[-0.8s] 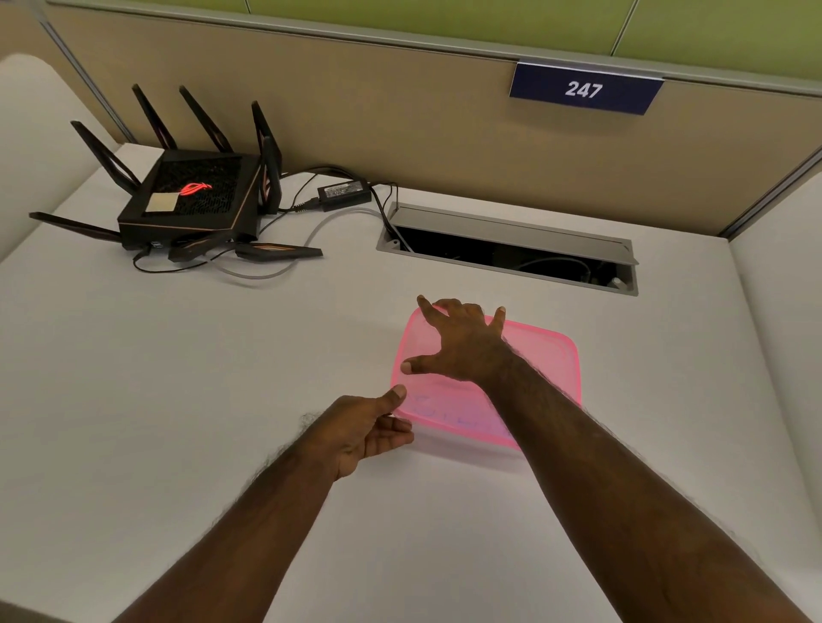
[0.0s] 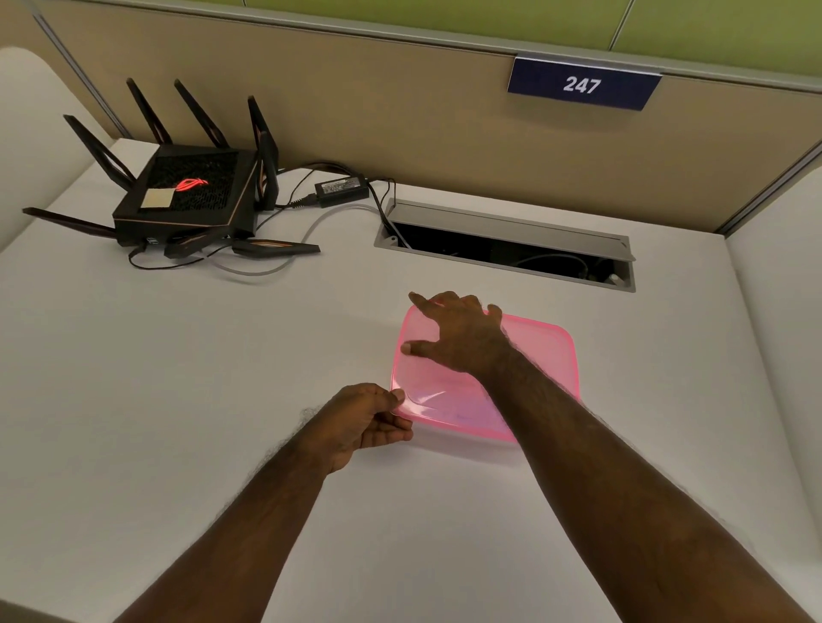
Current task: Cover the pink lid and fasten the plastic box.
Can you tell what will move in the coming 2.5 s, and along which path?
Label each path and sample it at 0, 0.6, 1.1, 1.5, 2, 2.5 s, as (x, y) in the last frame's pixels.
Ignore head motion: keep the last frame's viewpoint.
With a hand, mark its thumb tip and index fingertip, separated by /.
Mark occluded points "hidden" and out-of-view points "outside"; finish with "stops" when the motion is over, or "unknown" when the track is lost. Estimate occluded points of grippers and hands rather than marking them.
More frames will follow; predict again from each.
left hand: (401, 393)/(403, 408) (415, 291)/(418, 320) (409, 298)/(414, 318) (409, 302)/(413, 320) (407, 317)/(415, 332) (407, 405)/(401, 414)
right hand: (403, 343)/(417, 291) (416, 301)/(436, 313) (420, 298)/(433, 303) (419, 302)/(436, 311) (513, 302)/(524, 300) (566, 440)/(560, 441)

